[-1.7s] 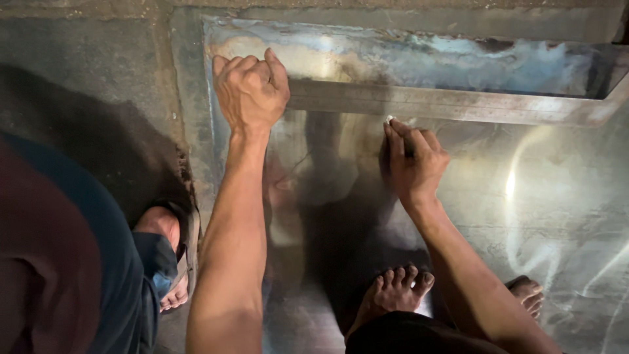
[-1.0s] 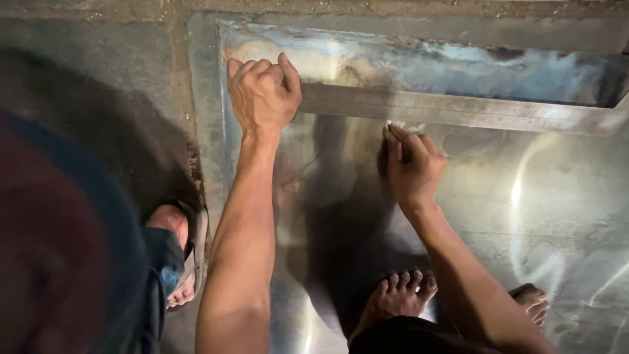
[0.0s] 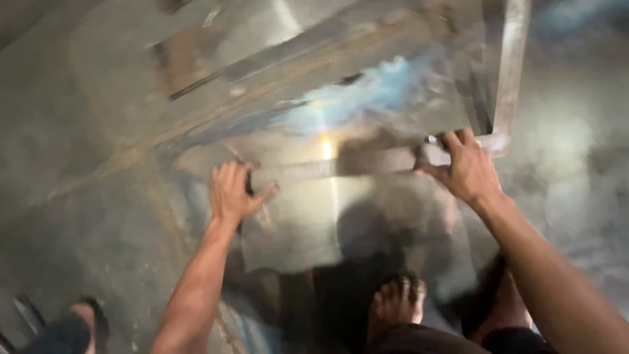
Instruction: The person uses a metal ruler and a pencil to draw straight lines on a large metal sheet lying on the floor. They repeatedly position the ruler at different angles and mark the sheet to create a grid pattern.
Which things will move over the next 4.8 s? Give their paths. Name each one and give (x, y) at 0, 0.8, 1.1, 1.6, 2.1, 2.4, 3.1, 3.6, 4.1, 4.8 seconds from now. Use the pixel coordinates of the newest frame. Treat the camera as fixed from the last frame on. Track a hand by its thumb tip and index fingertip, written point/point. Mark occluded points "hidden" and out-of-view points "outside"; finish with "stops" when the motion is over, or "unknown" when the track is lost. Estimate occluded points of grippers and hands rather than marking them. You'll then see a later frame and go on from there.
L-shaped metal ruler: (383, 160) outside outside outside outside outside outside outside outside outside
small white-tipped marking pencil: (432, 140) hidden hidden hidden hidden hidden outside outside outside outside
left hand: (273, 184)/(253, 170) outside outside outside outside outside outside outside outside outside
right hand: (423, 169)/(440, 137) outside outside outside outside outside outside outside outside outside

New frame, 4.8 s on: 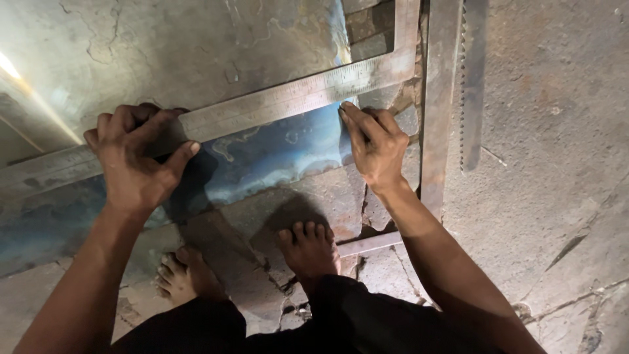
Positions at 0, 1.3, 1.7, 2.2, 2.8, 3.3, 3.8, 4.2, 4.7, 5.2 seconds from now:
L-shaped metal ruler: (241, 112) (231, 113) (235, 111) (148, 138) (148, 141) (125, 147) (172, 132) (141, 131) stops
small white-tipped marking pencil: (343, 108) (325, 113) (324, 102) (295, 97) (252, 90) (259, 83) (208, 113) (169, 136) (121, 163) (133, 156)
left hand: (196, 154)/(175, 124) (203, 152)/(176, 116) (200, 150)/(176, 116) (102, 174)/(65, 146) (92, 179)/(68, 151) outside (0, 205)/outside (12, 189)/outside (6, 194)/outside (15, 193)/outside
right hand: (349, 113)/(348, 101) (335, 120)/(332, 110) (324, 133)/(325, 124) (238, 130)/(258, 81) (247, 131)/(258, 86) (252, 124)/(264, 78) (236, 173)/(242, 170) (112, 346)/(98, 329) (134, 171)/(122, 163) (139, 179)/(150, 179)

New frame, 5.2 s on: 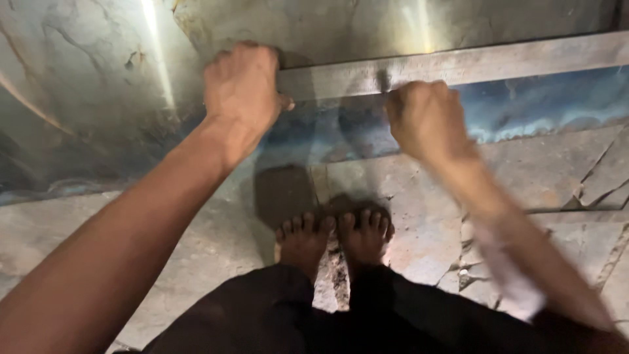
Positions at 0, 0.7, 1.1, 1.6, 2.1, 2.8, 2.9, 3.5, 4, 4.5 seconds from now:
L-shaped metal ruler: (452, 64) (448, 64) (454, 63) (443, 66) (455, 63) (448, 62) (448, 63) (463, 58) (161, 112) (171, 101)
small white-tipped marking pencil: (386, 92) (376, 92) (370, 97) (366, 97) (361, 97) (343, 99) (343, 98) (302, 88) (267, 80) (277, 68)
left hand: (289, 105)/(268, 76) (291, 107)/(267, 82) (291, 103)/(268, 75) (292, 100)/(271, 76) (290, 102)/(271, 76) (292, 99)/(273, 76) (293, 99)/(274, 76) (284, 94)/(268, 71) (20, 147)/outside (12, 129)/outside
right hand: (389, 115)/(388, 118) (377, 122)/(378, 120) (375, 107)/(374, 98) (366, 141)/(371, 146) (369, 111)/(368, 101) (350, 108)/(348, 98) (352, 110)/(349, 99) (385, 99)/(409, 82) (269, 115)/(283, 77) (273, 105)/(283, 59)

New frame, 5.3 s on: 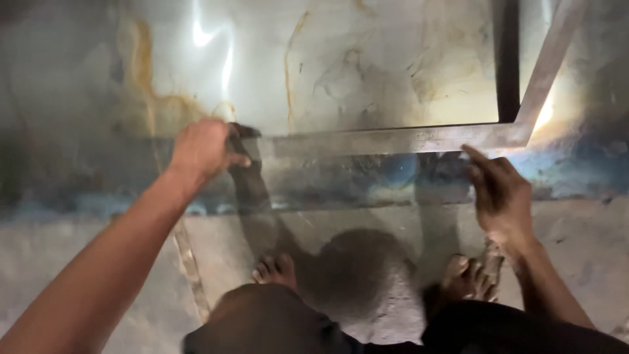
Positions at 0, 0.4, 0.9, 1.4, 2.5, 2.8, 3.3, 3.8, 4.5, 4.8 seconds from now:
L-shaped metal ruler: (378, 143) (378, 145) (374, 141) (377, 143) (376, 144) (375, 143) (367, 143) (361, 144) (367, 144) (367, 143)
small white-tipped marking pencil: (465, 155) (405, 164) (340, 173) (339, 157) (331, 184) (322, 163) (322, 168) (322, 158) (301, 162) hidden
left hand: (244, 167)/(245, 137) (261, 159)/(247, 137) (260, 160)/(246, 135) (259, 162)/(244, 138) (260, 162)/(245, 137) (260, 163)/(246, 137) (260, 160)/(245, 139) stops
right hand: (470, 167)/(467, 147) (354, 241)/(347, 226) (334, 173)/(333, 166) (345, 164)/(343, 165) (316, 178)/(317, 172) (327, 169)/(325, 165) (320, 170)/(321, 165) (324, 166)/(325, 166) (306, 173)/(305, 165) (279, 209)/(279, 206)

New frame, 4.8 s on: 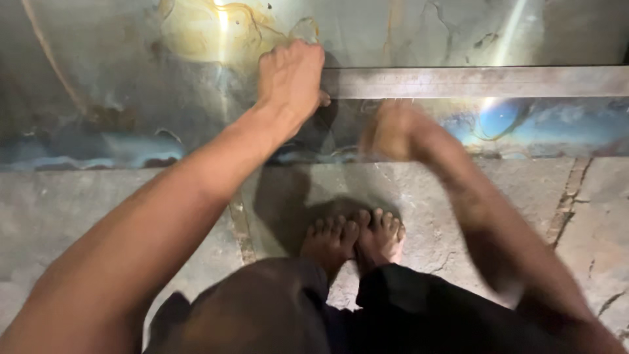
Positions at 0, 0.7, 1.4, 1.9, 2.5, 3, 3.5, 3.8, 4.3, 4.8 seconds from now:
L-shaped metal ruler: (472, 82) (267, 93) (212, 94) (217, 88) (254, 93) (224, 88) (214, 87) stops
small white-tipped marking pencil: hidden hidden (313, 79) (322, 75) (234, 134) (211, 123) (191, 113) (206, 112) (173, 110) (170, 132)
left hand: (324, 96)/(312, 70) (119, 117)/(94, 94) (59, 116)/(34, 84) (66, 105)/(44, 70) (77, 108)/(69, 77) (83, 100)/(78, 76) (83, 107)/(59, 79) (82, 108)/(58, 80) (80, 105)/(55, 78) (83, 102)/(64, 80)
right hand: (344, 160)/(341, 156) (349, 99)/(390, 59) (297, 108)/(318, 72) (307, 103)/(327, 66) (240, 155)/(238, 128) (115, 226)/(111, 204) (193, 121)/(193, 114) (207, 119)/(209, 119) (181, 124)/(177, 112) (169, 193)/(168, 193)

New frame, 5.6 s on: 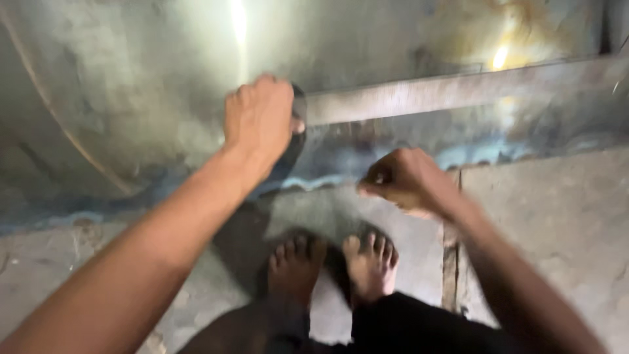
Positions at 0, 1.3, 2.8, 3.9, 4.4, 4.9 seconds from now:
L-shaped metal ruler: (457, 90) (446, 90) (181, 126) (197, 124) (182, 129) (196, 127)
small white-tipped marking pencil: (377, 179) (347, 122) (289, 99) hidden (167, 155) (178, 151)
left hand: (298, 123)/(280, 100) (293, 121)/(280, 102) (27, 158)/outside (70, 154)/(42, 127) (62, 158)/(35, 138) (60, 163)/(27, 137)
right hand: (359, 183)/(364, 180) (343, 150)/(343, 152) (276, 132)/(298, 93) (161, 263)/(156, 230) (175, 166)/(171, 156) (179, 156)/(187, 157)

